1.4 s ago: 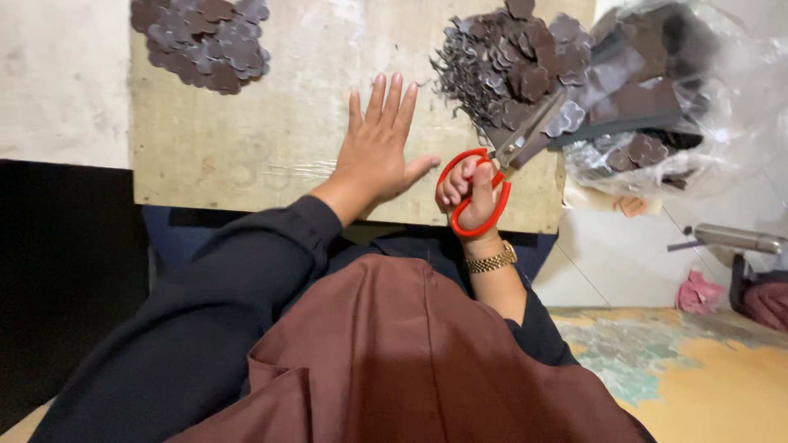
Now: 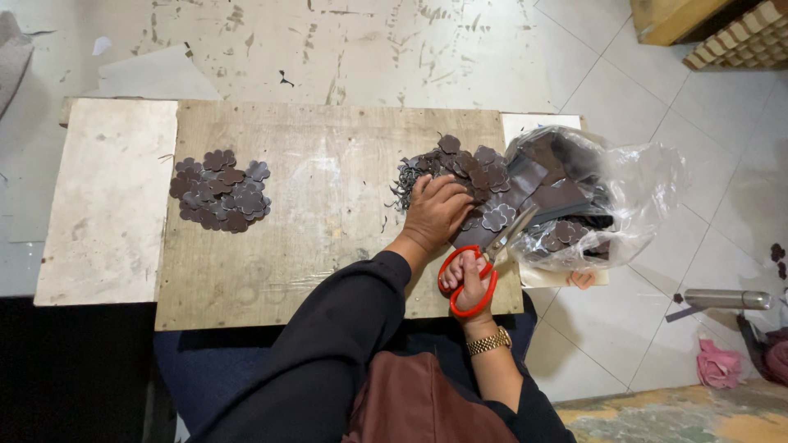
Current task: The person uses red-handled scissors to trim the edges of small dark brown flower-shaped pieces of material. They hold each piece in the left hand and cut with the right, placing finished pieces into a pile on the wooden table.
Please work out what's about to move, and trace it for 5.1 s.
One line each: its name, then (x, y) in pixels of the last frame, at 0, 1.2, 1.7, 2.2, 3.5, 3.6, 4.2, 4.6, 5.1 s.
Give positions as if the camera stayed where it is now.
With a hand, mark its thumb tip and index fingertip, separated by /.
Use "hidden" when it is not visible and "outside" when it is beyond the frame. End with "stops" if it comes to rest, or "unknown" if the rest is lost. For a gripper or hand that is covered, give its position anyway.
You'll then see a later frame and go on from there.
red-handled scissors: (486, 256) (484, 257) (458, 257) (434, 239) (435, 236) (435, 235) (437, 237) (401, 237) (400, 261)
dark brown flower-shaped piece: hidden (363, 213) (366, 210) (346, 226) (345, 254) (354, 244) (362, 217) (350, 213) (358, 218)
left hand: (485, 196)/(485, 183) (369, 205)/(359, 186) (368, 206)/(363, 181) (356, 205)/(364, 192) (345, 181)/(407, 204) (323, 186)/(383, 199) (359, 218)/(361, 185) (342, 212)/(352, 198) (350, 223)/(346, 214)
right hand: (471, 232)/(460, 251) (463, 234)/(460, 254) (432, 227)/(430, 247) (408, 222)/(410, 239) (409, 220)/(410, 237) (410, 220)/(410, 236) (408, 220)/(408, 240) (377, 256)/(398, 251) (409, 305)/(379, 278)

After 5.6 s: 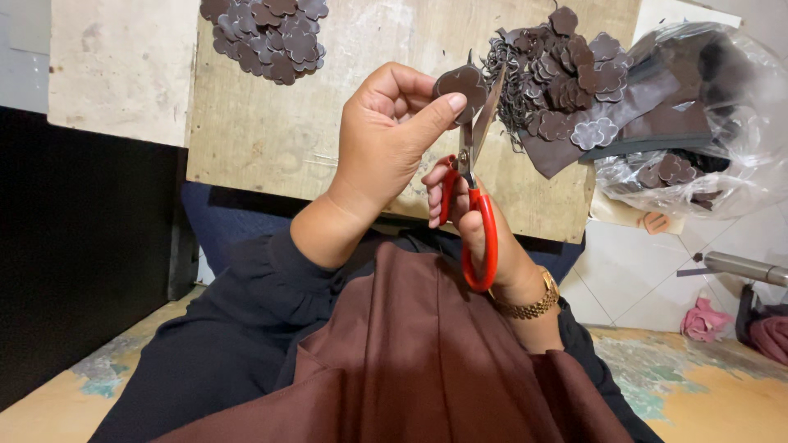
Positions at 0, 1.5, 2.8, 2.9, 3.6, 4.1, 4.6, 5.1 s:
red-handled scissors: (465, 166) (468, 162) (462, 166) (461, 166) (454, 168) (450, 169) (446, 173) (444, 175)
dark brown flower-shaped piece: (459, 95) (456, 100) (445, 103) (444, 103) (437, 104) (433, 112) stops
left hand: (454, 103)/(442, 94) (458, 111)/(445, 107) (447, 113)/(434, 105) (446, 113)/(433, 105) (437, 111)/(429, 101) (436, 125)/(426, 91) (431, 124)/(418, 88) (426, 124)/(412, 86)
right hand: (476, 220)/(428, 177) (472, 188)/(441, 197) (469, 197)/(440, 206) (468, 196)/(439, 206) (458, 203)/(439, 211) (461, 210)/(435, 209) (461, 207)/(437, 214) (455, 207)/(435, 216)

